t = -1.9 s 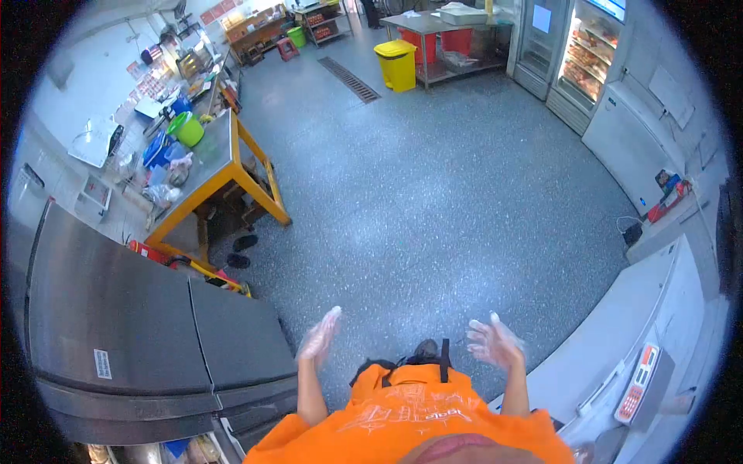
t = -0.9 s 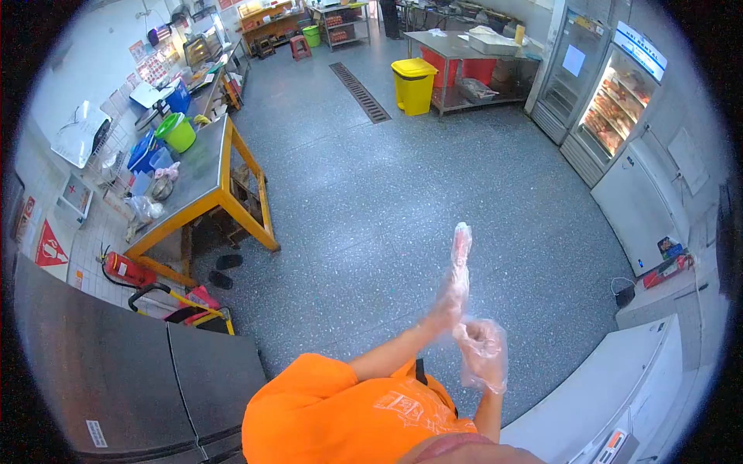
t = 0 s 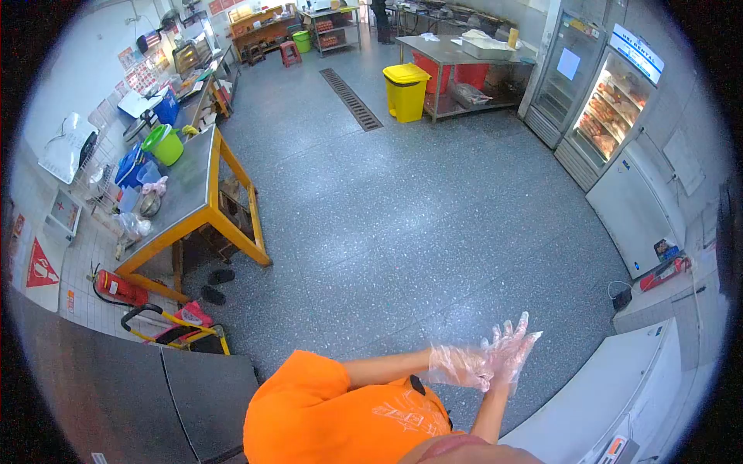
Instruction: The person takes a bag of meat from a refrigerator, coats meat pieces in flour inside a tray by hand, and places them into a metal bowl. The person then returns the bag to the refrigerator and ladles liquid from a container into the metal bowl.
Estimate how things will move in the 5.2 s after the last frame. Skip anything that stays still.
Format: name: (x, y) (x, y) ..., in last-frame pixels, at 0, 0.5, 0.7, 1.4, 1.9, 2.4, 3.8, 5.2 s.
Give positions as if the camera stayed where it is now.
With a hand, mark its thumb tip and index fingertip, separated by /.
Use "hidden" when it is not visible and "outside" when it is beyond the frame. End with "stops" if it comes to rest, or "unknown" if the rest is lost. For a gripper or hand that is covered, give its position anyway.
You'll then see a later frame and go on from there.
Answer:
left hand: (489, 386)/(491, 377) (520, 416)/(535, 395) (549, 424)/(563, 394) (559, 430)/(558, 422) (473, 384)/(459, 382) (463, 402)/(458, 397) outside outside
right hand: (536, 335)/(522, 317) (570, 369)/(550, 353) (583, 378)/(563, 360) (566, 399)/(558, 394) outside outside outside unknown

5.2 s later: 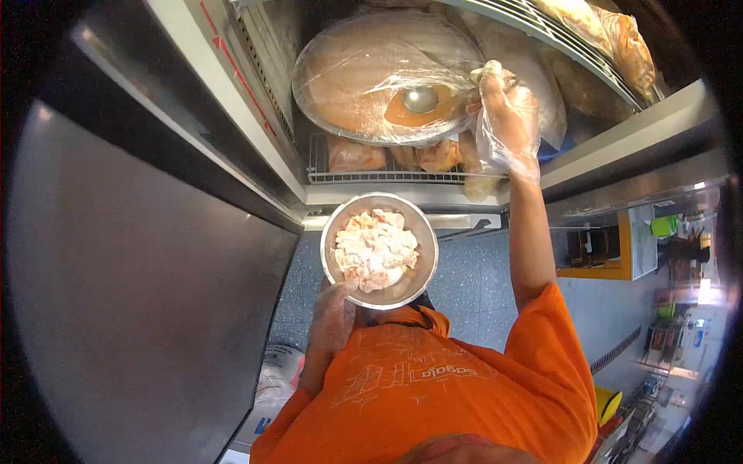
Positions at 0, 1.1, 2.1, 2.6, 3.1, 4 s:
metal ladle: (450, 88) (421, 76) (397, 201) (441, 148) (417, 78) (428, 74)
left hand: (353, 294)/(348, 270) (319, 270)/(326, 242) (324, 269)/(327, 249) (334, 269)/(327, 249) (321, 266)/(339, 250) (334, 282)/(336, 253)
right hand: (486, 70)/(478, 90) (482, 46)/(464, 62) (514, 188)/(490, 188) (573, 159)/(552, 158) (479, 55)/(477, 49) (464, 56)/(460, 55)

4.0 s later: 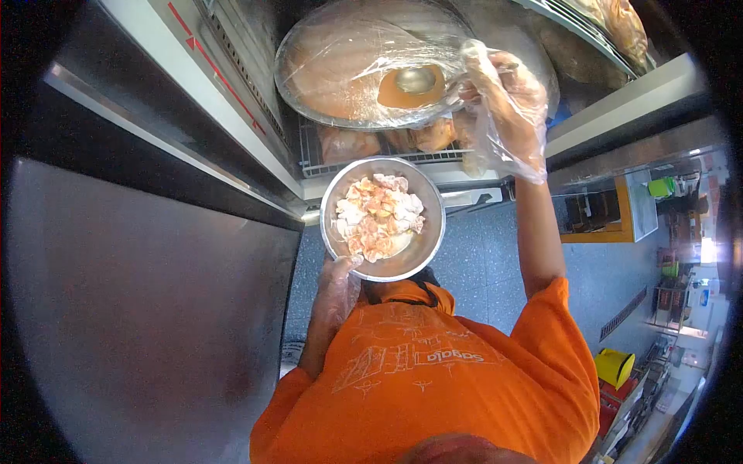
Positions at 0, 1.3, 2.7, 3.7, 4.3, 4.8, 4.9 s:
metal bowl of meat pieces: (382, 218) (385, 218) (332, 398) (333, 437) outside outside outside
metal ladle: (447, 79) (427, 186) (347, 383) (348, 428) outside outside outside
stainless steel refrigerator door: (151, 313) (151, 313) (151, 313) (425, 160) hidden hidden hidden
left hand: (357, 258)/(353, 232) (371, 254)/(364, 238) (353, 419)/(346, 405) (343, 451)/(344, 439) outside outside outside
right hand: (475, 62)/(470, 58) (462, 227)/(454, 206) (295, 351)/(298, 344) (445, 370)/(420, 354) outside outside outside

